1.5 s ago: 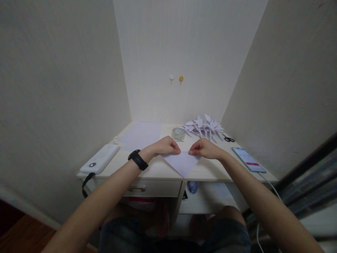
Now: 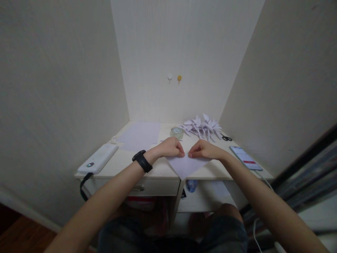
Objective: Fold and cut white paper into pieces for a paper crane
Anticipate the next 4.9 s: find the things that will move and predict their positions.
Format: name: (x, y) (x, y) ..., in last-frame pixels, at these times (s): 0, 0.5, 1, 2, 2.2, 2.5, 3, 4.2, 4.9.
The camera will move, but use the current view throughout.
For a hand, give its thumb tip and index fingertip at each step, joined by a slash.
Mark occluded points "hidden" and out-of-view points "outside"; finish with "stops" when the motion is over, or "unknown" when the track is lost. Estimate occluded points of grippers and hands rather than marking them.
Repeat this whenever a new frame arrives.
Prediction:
folded white paper square: (184, 165) (178, 165) (191, 167) (175, 151) (174, 152) (175, 154) (176, 153) (184, 151) (184, 161)
left hand: (182, 155)/(183, 156) (176, 157)/(177, 158) (167, 160)/(167, 161) (170, 149)/(170, 152) (171, 151)/(170, 154) (170, 148)/(171, 154) (172, 151)/(171, 152) (168, 149)/(167, 151) (167, 152)/(170, 152)
right hand: (190, 156)/(191, 161) (197, 158)/(192, 155) (197, 157)/(199, 161) (191, 158)/(191, 152) (180, 166)/(179, 153) (179, 168)/(179, 156) (182, 161)/(182, 152) (196, 152)/(196, 149) (203, 159)/(200, 155)

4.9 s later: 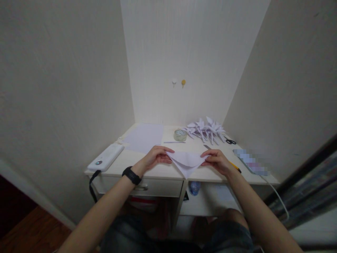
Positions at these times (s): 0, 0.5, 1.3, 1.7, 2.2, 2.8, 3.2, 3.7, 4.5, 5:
folded white paper square: (186, 162) (187, 164) (185, 167) (191, 168) (185, 167) (184, 159) (182, 155) (183, 157) (181, 152) (188, 155)
left hand: (170, 153)/(173, 152) (177, 155)/(177, 150) (181, 158)/(182, 160) (173, 158)/(173, 159) (165, 158)/(164, 160) (169, 149)/(164, 154) (166, 147)/(165, 146) (177, 152)/(179, 152) (175, 137)/(176, 140) (186, 157)/(188, 151)
right hand: (205, 160)/(202, 157) (189, 157)/(191, 160) (190, 158)/(192, 162) (199, 159)/(202, 163) (203, 162)/(205, 165) (198, 153)/(202, 157) (197, 149)/(199, 155) unknown

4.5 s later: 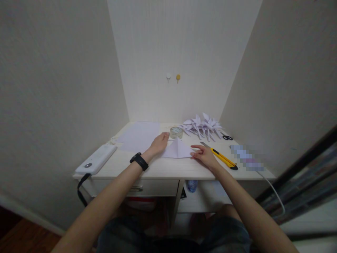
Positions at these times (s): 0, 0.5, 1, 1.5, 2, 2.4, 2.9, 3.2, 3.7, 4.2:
folded white paper square: (177, 150) (184, 153) (184, 153) (183, 153) (183, 152) (182, 152) (182, 152) (184, 153) stops
yellow utility knife: (221, 156) (221, 156) (217, 154) (207, 158) (204, 161) (207, 156) (205, 156) (206, 156) stops
left hand: (170, 136)/(171, 139) (182, 155)/(184, 149) (182, 156)/(184, 150) (182, 156)/(184, 149) (181, 156)/(180, 149) (182, 156)/(182, 148) (183, 158)/(183, 146) (185, 161)/(184, 141) (183, 158)/(182, 137) (184, 158)/(183, 137)
right hand: (190, 154)/(190, 148) (192, 152)/(192, 148) (214, 155)/(214, 152) (207, 159)/(202, 154) (206, 162)/(200, 157) (210, 158)/(205, 153) stops

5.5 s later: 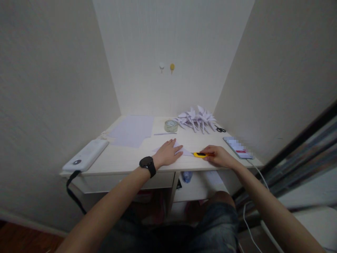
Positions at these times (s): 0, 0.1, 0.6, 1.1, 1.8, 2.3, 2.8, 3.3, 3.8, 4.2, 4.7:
folded white paper square: (177, 149) (177, 149) (171, 149) (170, 149) (170, 150) (174, 152) stops
yellow utility knife: (201, 155) (201, 155) (199, 155) (199, 155) (199, 156) (200, 156) (200, 156) (201, 156) (200, 157) (209, 157) (210, 155)
right hand: (205, 158)/(199, 153) (204, 158)/(199, 153) (199, 158)/(194, 153) (195, 157)/(191, 154) (193, 158)/(191, 155) (187, 153)/(192, 156) (187, 155)/(192, 156) (187, 157)/(192, 157) (188, 158)/(193, 158) (197, 157)/(201, 157) (198, 153)/(202, 154)

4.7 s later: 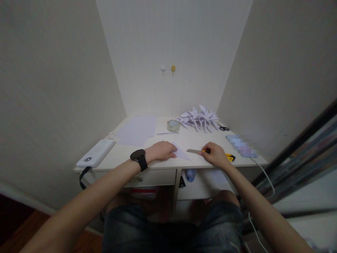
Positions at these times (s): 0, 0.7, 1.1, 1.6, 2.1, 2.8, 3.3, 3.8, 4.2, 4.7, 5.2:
folded white paper square: (177, 150) (177, 148) (168, 132) (168, 144) (172, 148) stops
yellow utility knife: (211, 153) (212, 154) (211, 152) (199, 149) (196, 150) (194, 149) (195, 150) (196, 152) (195, 151) stops
right hand: (200, 151)/(203, 152) (200, 149)/(204, 151) (199, 149)/(203, 148) (191, 148)/(192, 148) (186, 148)/(188, 148) (185, 149)/(183, 149) (189, 150)/(186, 149) (190, 151)/(188, 150) (189, 152)/(185, 150) stops

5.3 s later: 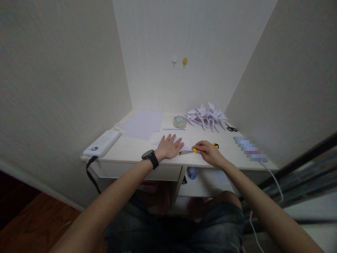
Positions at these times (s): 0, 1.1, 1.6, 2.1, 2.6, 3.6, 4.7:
folded white paper square: (179, 146) (176, 143) (174, 144) (164, 134) (177, 137) (182, 139) (177, 145)
yellow utility knife: (201, 148) (201, 149) (201, 149) (210, 146) (218, 147) stops
left hand: (183, 145)/(181, 139) (173, 150)/(169, 134) (171, 141)/(169, 130) (166, 132)/(160, 133) (180, 138)/(176, 136) (167, 132)/(171, 123) (168, 147)/(165, 144)
right hand: (197, 150)/(191, 149) (197, 150)/(191, 148) (197, 150)/(192, 145) (204, 145)/(201, 142) (181, 137)/(183, 138) (198, 143)/(200, 143) (183, 160)/(180, 149)

